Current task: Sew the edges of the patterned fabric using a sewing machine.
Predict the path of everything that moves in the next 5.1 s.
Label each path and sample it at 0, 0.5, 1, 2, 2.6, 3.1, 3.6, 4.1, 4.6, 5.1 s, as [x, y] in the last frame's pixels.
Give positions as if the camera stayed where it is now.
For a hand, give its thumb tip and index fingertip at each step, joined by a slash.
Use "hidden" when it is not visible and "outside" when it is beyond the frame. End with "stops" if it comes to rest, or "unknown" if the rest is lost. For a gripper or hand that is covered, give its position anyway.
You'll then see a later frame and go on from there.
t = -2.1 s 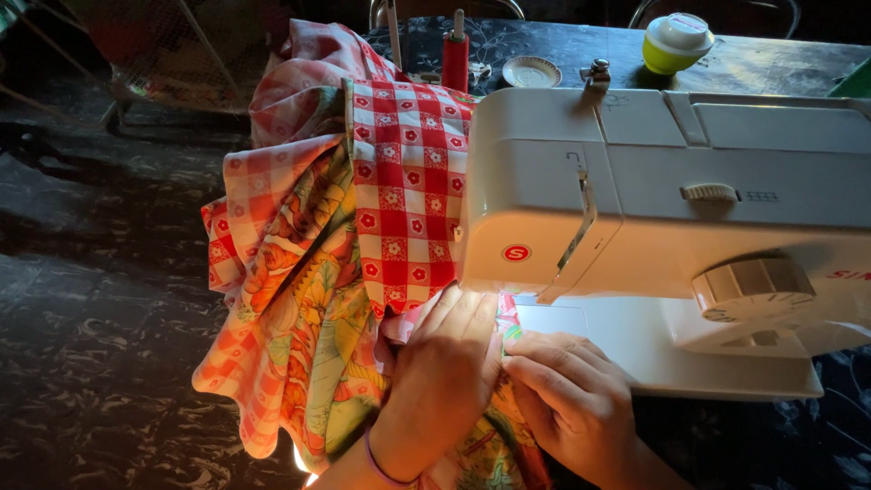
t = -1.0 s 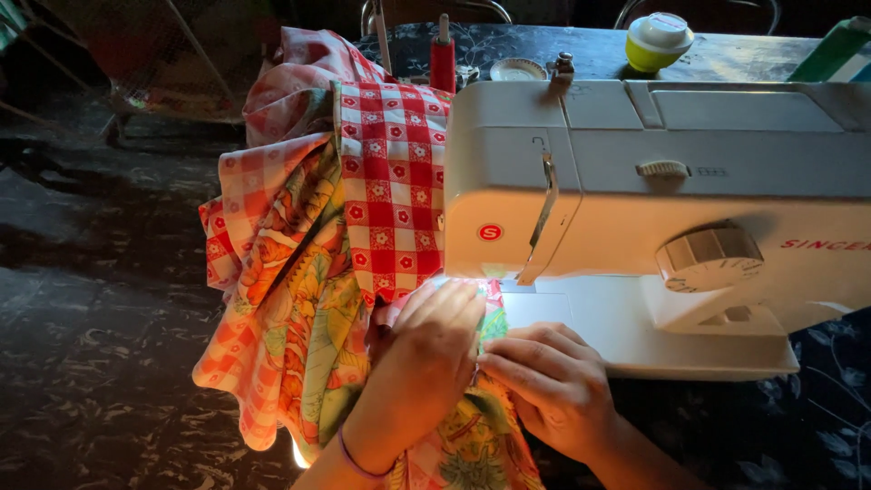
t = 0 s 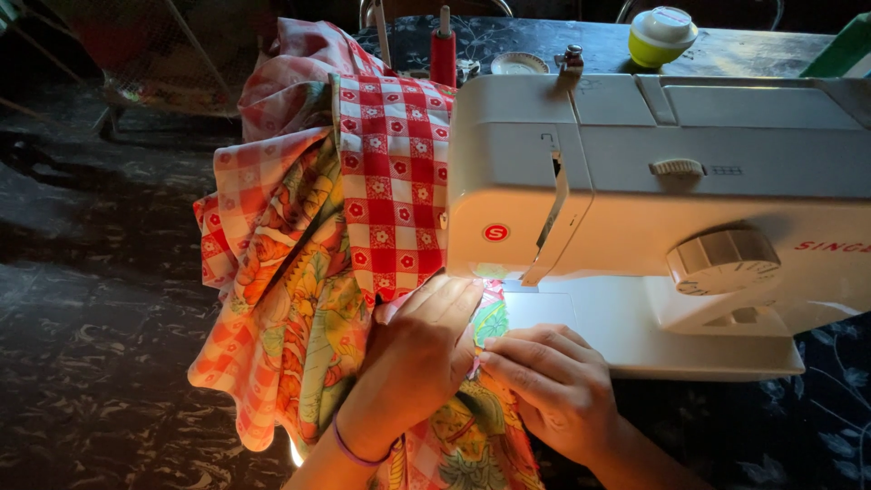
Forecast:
red gingham and fruit-print fabric: [339, 255] [337, 254] [337, 254] [338, 255] [337, 254] [337, 254] [337, 254] [338, 254] [342, 256] [340, 275]
left hand: [474, 330]/[478, 288] [474, 326]/[465, 318] [470, 329]/[476, 305] [475, 335]/[477, 294] [473, 332]/[475, 290] [475, 328]/[475, 288] [476, 325]/[476, 287] [471, 333]/[485, 306] [481, 342]/[485, 335] [479, 348]/[481, 344]
right hand: [496, 377]/[481, 358] [499, 374]/[481, 356] [497, 375]/[482, 355] [501, 370]/[487, 353] [512, 368]/[487, 352] [503, 382]/[487, 353] [498, 380]/[487, 354] [505, 379]/[489, 354] [508, 378]/[491, 354] [504, 388]/[487, 365]

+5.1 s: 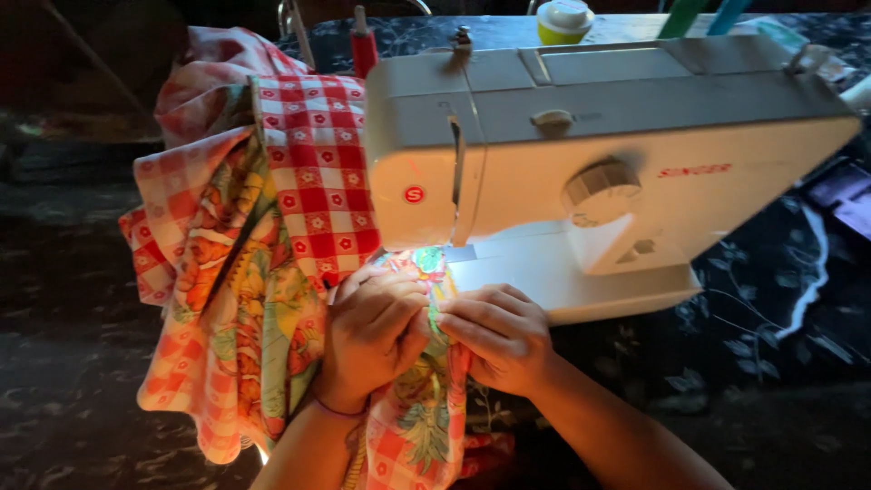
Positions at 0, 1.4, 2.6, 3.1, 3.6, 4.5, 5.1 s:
red gingham and fruit-print fabric: [283, 256] [288, 262] [300, 252] [297, 246] stops
left hand: [426, 305]/[428, 303] [432, 302]/[431, 307] [447, 318]/[447, 274] [444, 314]/[435, 271] [444, 313]/[430, 270] [444, 312]/[429, 268] [443, 322]/[429, 266]
right hand: [453, 336]/[436, 320] [467, 329]/[444, 308] [482, 337]/[455, 319] [472, 347]/[455, 328] [467, 347]/[454, 331] stops

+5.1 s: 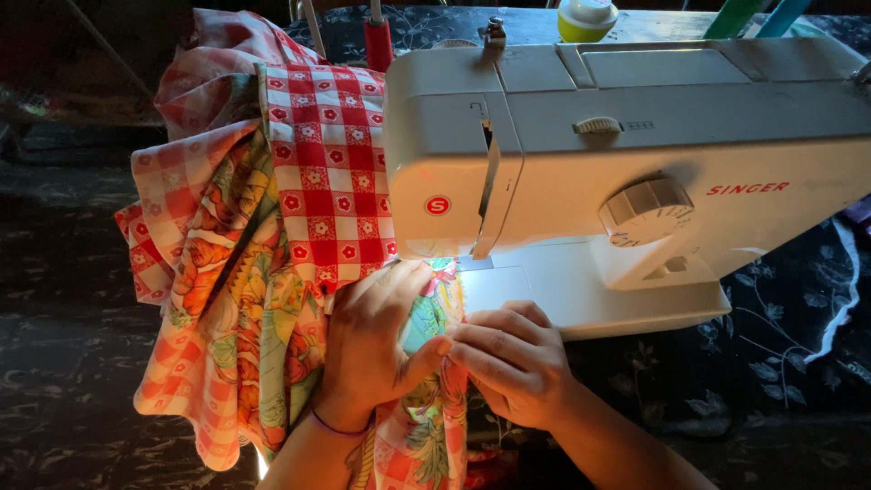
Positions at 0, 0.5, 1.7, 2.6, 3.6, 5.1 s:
left hand: [444, 339]/[431, 275] [446, 363]/[446, 302] [456, 367]/[448, 288] [451, 369]/[449, 287] [460, 363]/[448, 278] [454, 368]/[450, 284]

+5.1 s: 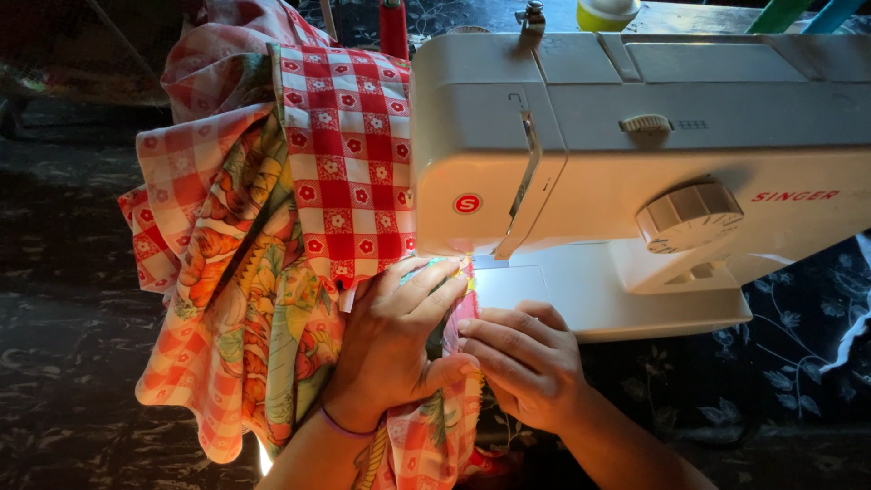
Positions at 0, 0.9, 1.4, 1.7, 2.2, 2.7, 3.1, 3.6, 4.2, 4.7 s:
left hand: [470, 364]/[464, 277] [472, 361]/[466, 279] [470, 360]/[469, 289] [471, 356]/[467, 284] [474, 357]/[466, 281] [472, 359]/[465, 285] [473, 355]/[465, 279] [474, 356]/[464, 276] [439, 338]/[439, 317] [386, 345]/[387, 333]
right hand: [479, 365]/[465, 347] [479, 364]/[464, 346] [480, 364]/[464, 346] [481, 363]/[466, 348] [481, 365]/[466, 347] [480, 363]/[465, 347] [479, 366]/[464, 347] [476, 364]/[465, 346] [498, 362]/[471, 331] [479, 354]/[464, 338]

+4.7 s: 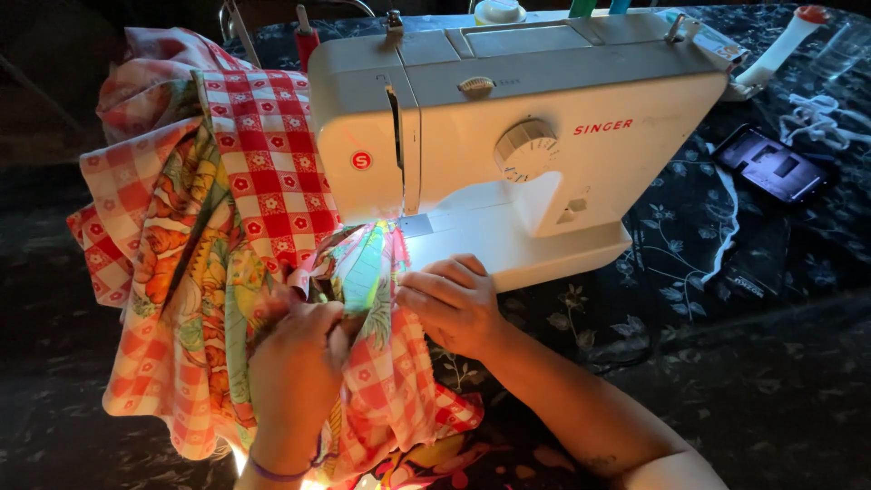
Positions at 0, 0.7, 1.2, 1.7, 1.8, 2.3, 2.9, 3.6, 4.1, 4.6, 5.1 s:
red gingham and fruit-print fabric: [245, 253] [257, 233] [241, 239] [238, 227] [238, 228] [239, 231] [239, 232] stops
left hand: [341, 327]/[339, 315] [301, 256]/[302, 245] [384, 271]/[374, 291] [391, 269]/[374, 282] [392, 266]/[373, 282] [388, 265]/[384, 276] [392, 265]/[381, 279] [390, 270]/[367, 270] [390, 270]/[363, 277] [391, 274]/[366, 253] [382, 279]/[389, 264]
right hand: [410, 303]/[399, 297] [427, 312]/[401, 303] [411, 324]/[399, 315] [417, 315]/[397, 304] [417, 318]/[398, 304] [413, 323]/[398, 306] [413, 318]/[397, 305] [413, 317]/[396, 304] [411, 314]/[395, 303] [411, 318]/[396, 303] [418, 319]/[398, 306]

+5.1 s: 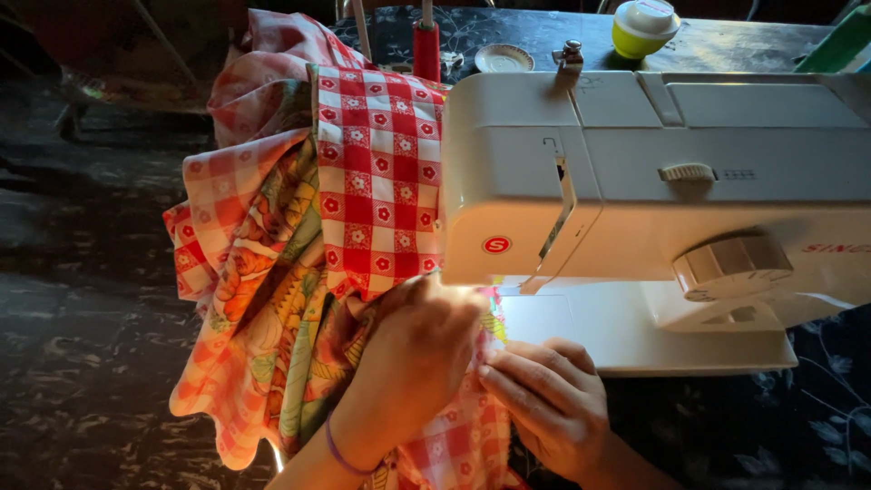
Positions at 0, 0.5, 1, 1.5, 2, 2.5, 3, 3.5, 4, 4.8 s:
left hand: [466, 325]/[477, 310] [465, 356]/[476, 327] [469, 358]/[477, 326] [470, 358]/[474, 319] [472, 353]/[473, 310] [465, 358]/[485, 334] [464, 359]/[482, 330] [465, 352]/[483, 324] [464, 350]/[482, 322] [459, 339]/[475, 325]

